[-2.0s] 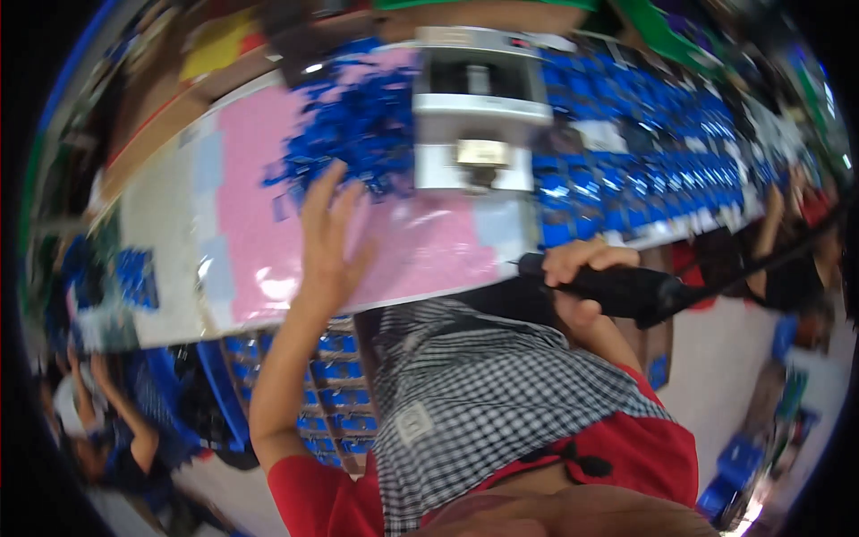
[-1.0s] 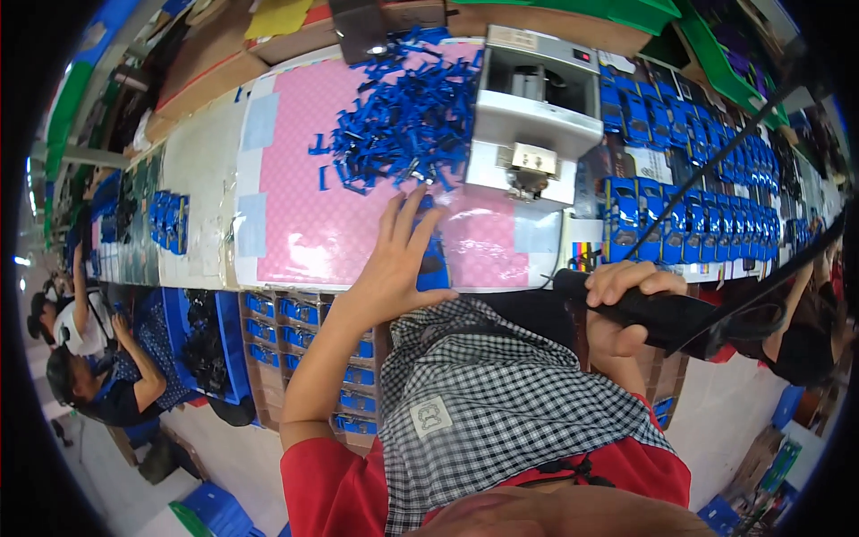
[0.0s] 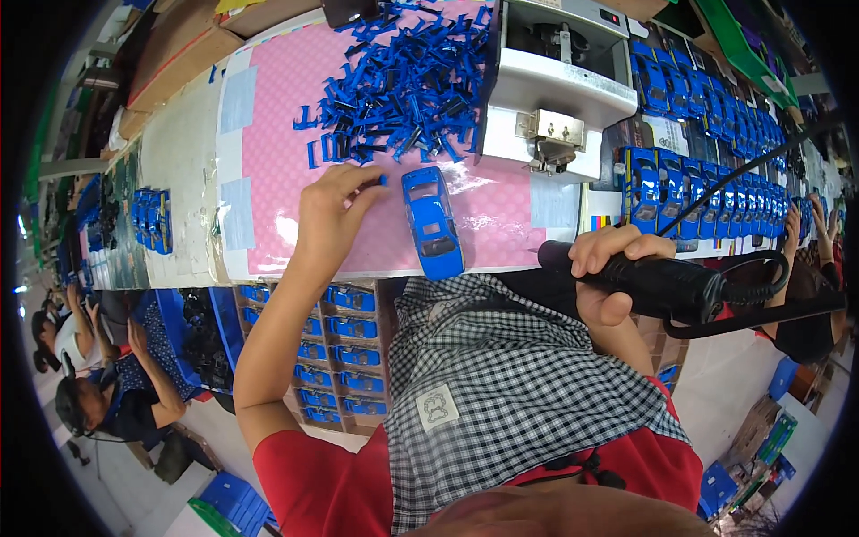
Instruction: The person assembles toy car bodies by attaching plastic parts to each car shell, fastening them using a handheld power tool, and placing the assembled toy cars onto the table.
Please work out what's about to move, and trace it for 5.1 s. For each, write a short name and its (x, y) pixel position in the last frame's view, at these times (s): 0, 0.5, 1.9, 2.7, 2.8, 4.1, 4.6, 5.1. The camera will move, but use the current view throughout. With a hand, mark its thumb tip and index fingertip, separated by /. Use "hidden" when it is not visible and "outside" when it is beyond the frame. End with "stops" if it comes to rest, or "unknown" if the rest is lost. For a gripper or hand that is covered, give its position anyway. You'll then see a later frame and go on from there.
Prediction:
black electric screwdriver: (634, 277) (641, 281) (647, 296) (693, 164) (691, 166) (588, 170) (672, 250) (638, 205)
blue toy car shell: (432, 223) (431, 224) (432, 224) (477, 270) (484, 274) (492, 271) stops
small blue plastic part: (376, 181) (418, 174) (417, 183) hidden hidden hidden hidden hidden
left hand: (375, 196)/(379, 176) (417, 175)/(417, 163) (419, 207)/(416, 176) (456, 239)/(483, 213) (464, 241)/(492, 222) (487, 237)/(514, 226) (494, 240)/(509, 217) (494, 236)/(511, 216)
right hand: (608, 310)/(633, 247) (596, 324)/(635, 255) (589, 340)/(634, 271) (729, 228)/(696, 113) (738, 229)/(696, 114) (536, 260)/(518, 163) (671, 369)/(706, 217) (635, 252)/(622, 148)

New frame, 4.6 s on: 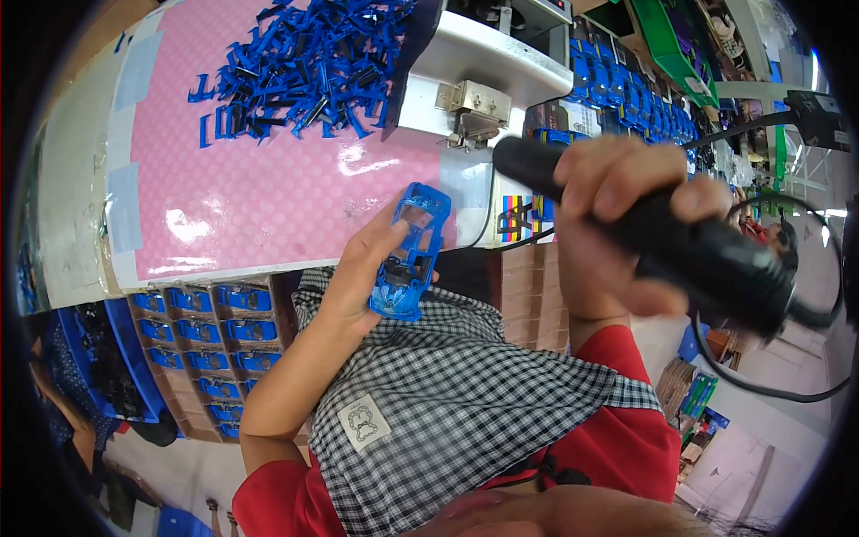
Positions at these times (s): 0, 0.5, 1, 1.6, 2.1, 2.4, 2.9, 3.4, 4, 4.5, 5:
black electric screwdriver: (644, 228) (607, 182) (586, 202) (574, 234) (596, 259) (613, 293) (611, 309) (600, 313) (612, 296) (558, 274) (564, 249)
blue toy car shell: (409, 252) (415, 250) (416, 253) (404, 252) (75, 197) (46, 216) stops
blue toy car shell: (579, 177) (579, 177) (579, 177) (579, 177) (579, 177) (579, 177) (560, 179) (567, 171) (362, 236) (320, 180) (320, 180)
small blue plastic part: hidden hidden hidden hidden hidden hidden hidden hidden (210, 118) (192, 129) (235, 142)
left hand: (409, 222)/(421, 198) (409, 217)/(423, 196) (414, 222)/(424, 195) (404, 224)/(411, 196) (83, 215)/(65, 188) (192, 136)/(188, 86) (541, 210)/(576, 140) (564, 200)/(595, 153) (381, 267)/(405, 204) (188, 162)/(209, 127) (256, 147)/(254, 136)
right hand: (647, 348)/(681, 198) (614, 230)/(582, 124) (587, 238)/(571, 151) (585, 280)/(570, 198) (602, 282)/(600, 227) (597, 324)/(612, 267) (597, 332)/(612, 288) (576, 345)/(611, 299) (593, 331)/(614, 275) (521, 327)/(547, 243) (514, 290)/(542, 213)

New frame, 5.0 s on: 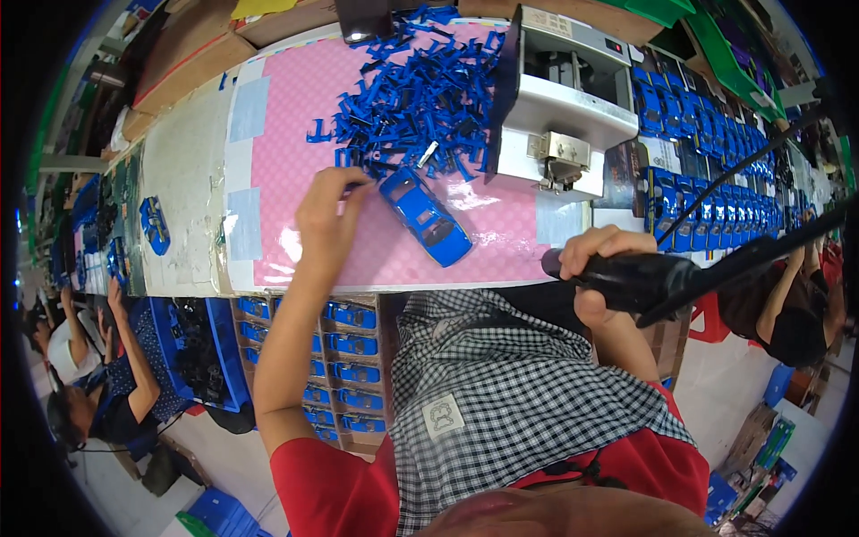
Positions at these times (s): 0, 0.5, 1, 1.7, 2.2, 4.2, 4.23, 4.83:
black electric screwdriver: (624, 275) (610, 277) (629, 283) (625, 292) (629, 298) (637, 224) (629, 223) (598, 214)
blue toy car shell: (425, 217) (472, 241) (477, 259) (478, 261) (476, 263) (493, 281) stops
small blue plastic part: (357, 188) (495, 192) (512, 211) (509, 214) (512, 219) hidden hidden hidden
left hand: (369, 189)/(367, 180) (460, 200)/(472, 186) (466, 219)/(483, 204) (460, 218)/(463, 207) (462, 222)/(467, 208) (489, 249)/(507, 242) (488, 248)/(506, 241) (484, 242)/(507, 247)
right hand: (580, 310)/(608, 245) (544, 303)/(582, 250) (577, 319)/(608, 259) (573, 327)/(604, 266) (567, 312)/(623, 267) (630, 254)/(619, 167) (616, 259)/(611, 170) (586, 241)/(584, 170)

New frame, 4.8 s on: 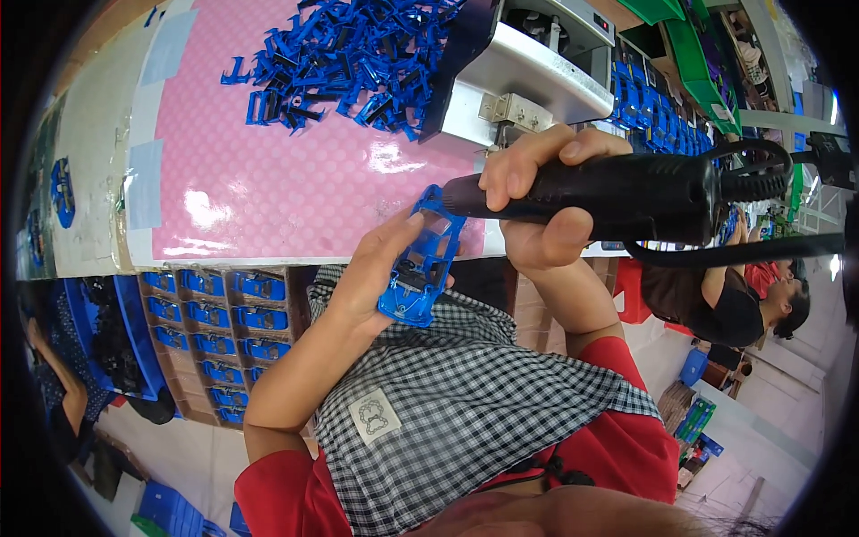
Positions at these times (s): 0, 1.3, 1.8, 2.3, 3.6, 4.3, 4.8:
black electric screwdriver: (584, 196) (635, 202) (606, 227) (603, 239) (653, 306) (653, 311) (593, 283)
blue toy car shell: (421, 256) (442, 259) (438, 257) (444, 259) (63, 187) stops
blue toy car shell: (615, 194) (615, 194) (615, 194) (615, 194) (615, 194) (528, 268) (373, 209)
left hand: (416, 210)/(441, 217) (429, 221)/(440, 202) (427, 218)/(442, 208) (437, 229)/(446, 207) (433, 211)/(468, 138) (490, 296)/(571, 237) (291, 146)/(304, 111)
right hand: (573, 229)/(565, 141) (680, 233)/(635, 137) (610, 283)/(599, 177) (609, 291)/(596, 197) (651, 338)/(658, 282) (666, 334)/(664, 291) (580, 326)/(588, 253)

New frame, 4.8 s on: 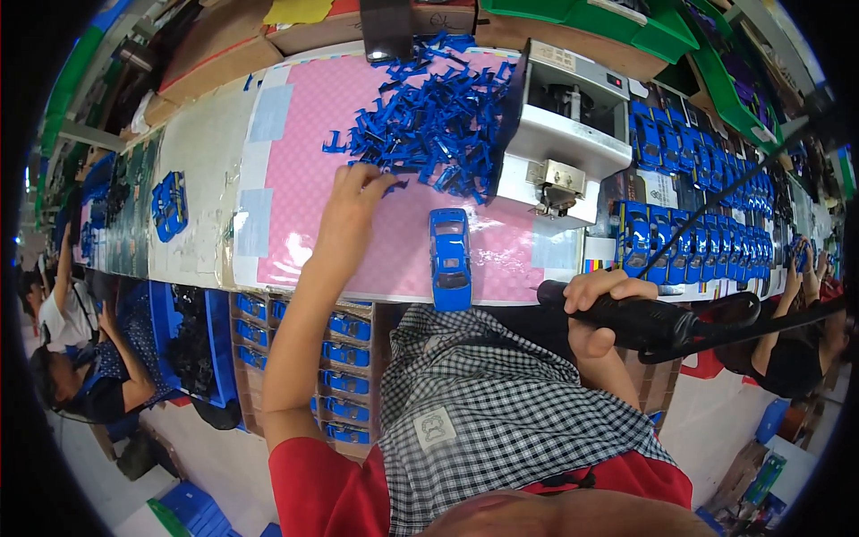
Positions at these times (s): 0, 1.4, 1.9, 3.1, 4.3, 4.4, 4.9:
black electric screwdriver: (620, 313) (629, 318) (622, 301) (589, 229) (632, 238) (625, 247) (612, 256)
blue toy car shell: (450, 259) (444, 265) (443, 256) (494, 300) stops
small blue plastic part: (393, 187) (443, 223) hidden hidden hidden hidden hidden
left hand: (384, 206)/(393, 179) (433, 222)/(448, 209) (437, 273)/(452, 224) (493, 268)/(507, 252) stops
right hand: (606, 349)/(618, 289) (579, 341)/(617, 288) (579, 337)/(607, 274) (556, 252)/(573, 193) (659, 257)/(635, 191) (643, 271)/(626, 201) (600, 287)/(603, 223)

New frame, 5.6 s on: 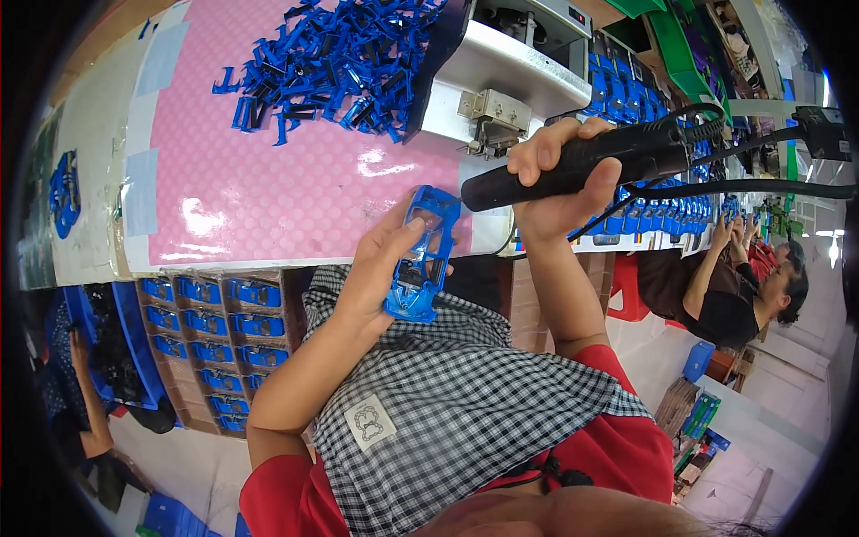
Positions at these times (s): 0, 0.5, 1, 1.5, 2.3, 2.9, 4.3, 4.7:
black electric screwdriver: (577, 165) (677, 119) (648, 182) (596, 210) (657, 184) (665, 176) (585, 203) (577, 206)
right hand: (623, 172)/(581, 129) (748, 158)/(718, 103) (698, 254)/(682, 144) (580, 259)/(580, 156) (746, 252)/(729, 167) (702, 223)/(697, 137) (579, 234)/(572, 153) (584, 240)/(569, 163)

